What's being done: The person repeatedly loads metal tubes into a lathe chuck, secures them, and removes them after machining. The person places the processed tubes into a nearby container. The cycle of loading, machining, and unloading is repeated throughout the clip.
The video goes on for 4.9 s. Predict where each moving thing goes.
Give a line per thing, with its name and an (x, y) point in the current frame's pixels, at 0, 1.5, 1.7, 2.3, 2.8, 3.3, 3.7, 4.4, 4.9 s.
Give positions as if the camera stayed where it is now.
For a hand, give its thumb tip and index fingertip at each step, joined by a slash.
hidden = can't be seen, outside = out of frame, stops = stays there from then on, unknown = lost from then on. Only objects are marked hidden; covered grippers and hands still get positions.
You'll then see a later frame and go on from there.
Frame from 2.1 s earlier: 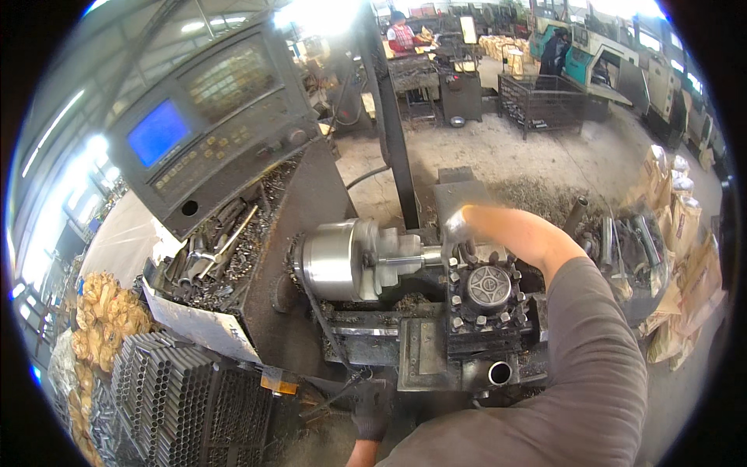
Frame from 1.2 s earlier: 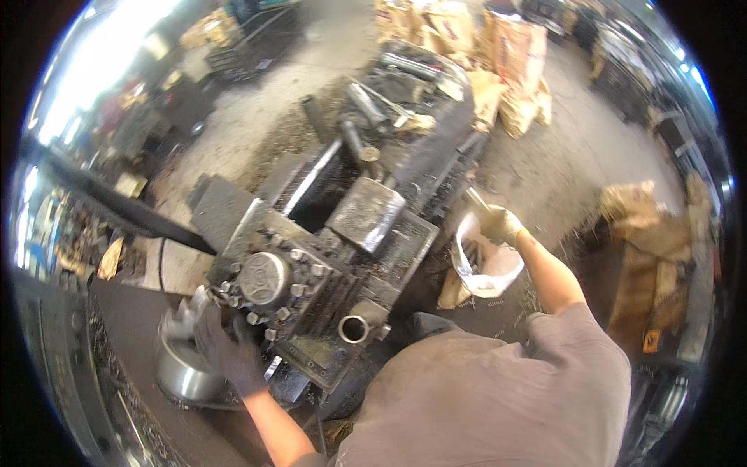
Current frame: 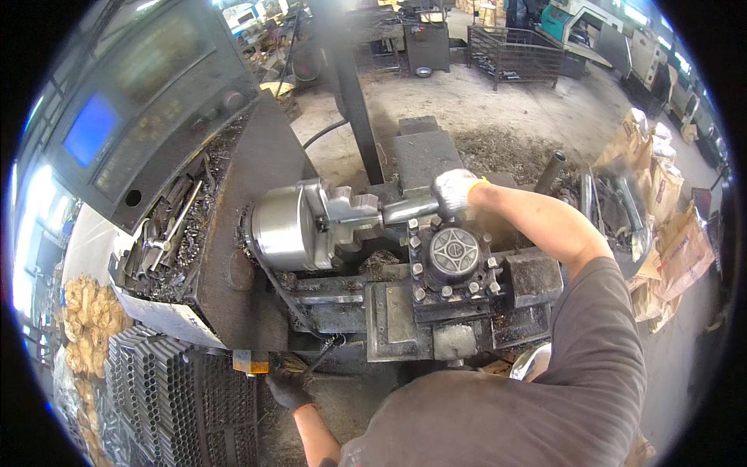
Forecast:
metal tube: (411, 209) (381, 217) (381, 217) hidden hidden hidden hidden hidden hidden
metal tube: hidden hidden hidden hidden hidden hidden (187, 432) outside outside
left hand: (270, 372)/(275, 363) (228, 144)/(196, 118) (286, 241)/(262, 216) outside outside outside outside outside unknown
right hand: (450, 211)/(449, 204) (483, 335)/(477, 319) (438, 361)/(429, 349) (318, 446)/(313, 439) (209, 444)/(193, 427) (190, 419)/(191, 415) (193, 429)/(197, 431) outside outside

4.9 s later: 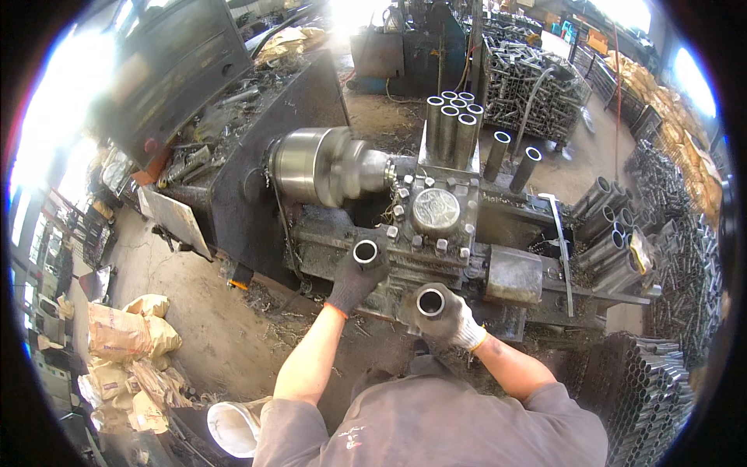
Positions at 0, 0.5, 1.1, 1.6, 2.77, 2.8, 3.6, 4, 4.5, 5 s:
metal tube: (368, 259) (370, 263) (370, 263) (370, 263) (370, 263) (370, 263) (336, 225) (416, 154) (418, 182) (393, 174)
metal tube: (390, 172) (390, 172) (390, 172) (390, 172) (439, 188) (443, 189) hidden hidden hidden (453, 192)
curly metal shavings: hidden (380, 194) (382, 192) (365, 62) hidden hidden hidden hidden hidden hidden
left hand: (387, 264)/(378, 251) (280, 292)/(288, 293) (239, 297)/(237, 294) (286, 314)/(290, 317) (405, 177)/(400, 159) (406, 177)/(398, 158) (350, 230)/(354, 214) (354, 211)/(349, 201) (244, 295)/(257, 302) (222, 299)/(233, 306)
right hand: (414, 320)/(421, 292) (465, 271)/(454, 251) (404, 175)/(399, 177) (394, 95)/(392, 84) (470, 202)/(460, 194) (470, 204)/(460, 192) (421, 168)/(418, 153) (447, 178)/(453, 167) (440, 202)/(443, 192) (404, 191)/(402, 168)

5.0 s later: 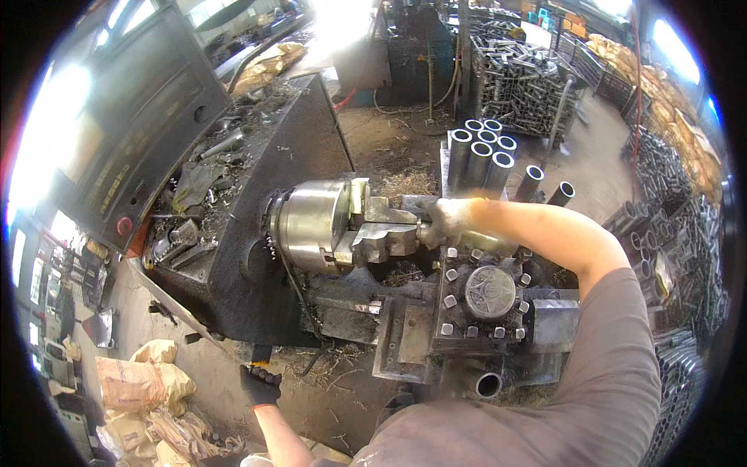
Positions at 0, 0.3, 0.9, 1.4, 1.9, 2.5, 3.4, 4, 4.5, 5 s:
metal tube: (488, 244) (488, 244) (531, 199) (602, 362) (488, 437) outside hidden hidden hidden hidden
left hand: (239, 366)/(253, 373) (243, 363)/(253, 369) (175, 268)/(156, 256) (185, 258)/(162, 238) outside outside outside outside outside unknown
right hand: (431, 244)/(423, 213) (439, 235)/(429, 207) (528, 218)/(539, 205) (577, 368)/(574, 353) (489, 449)/(477, 432) outside outside unknown

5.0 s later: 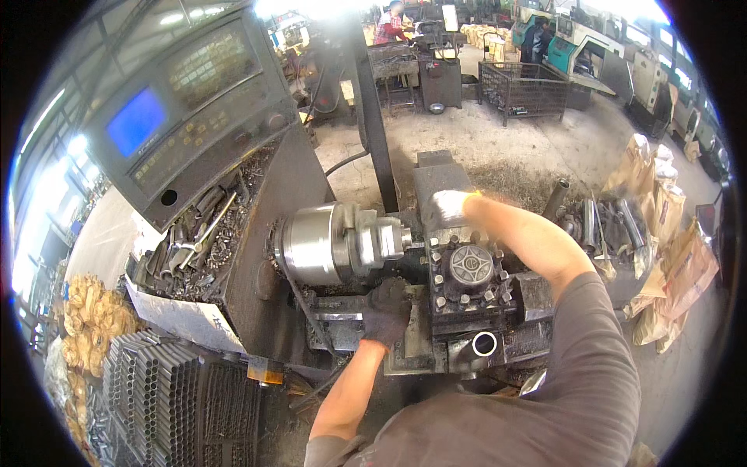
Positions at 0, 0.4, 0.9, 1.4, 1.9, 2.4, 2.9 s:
metal tube: (406, 238) (412, 237) (489, 194) (562, 389) hidden hidden hidden
metal tube: (474, 349) (474, 349) (474, 349) (474, 349) (448, 305) (429, 236) (408, 242)
left hand: (409, 304)/(404, 292) (415, 286)/(408, 262) (413, 241)/(407, 216) (409, 251)/(402, 222) (357, 370)/(355, 366) (261, 389)/(267, 378) (259, 384)/(269, 389)
right hand: (435, 230)/(431, 220) (421, 250)/(425, 245) (496, 223)/(493, 199) (568, 368)/(577, 358) (480, 308)/(470, 283) (462, 245)/(462, 240) (409, 244)/(397, 216)

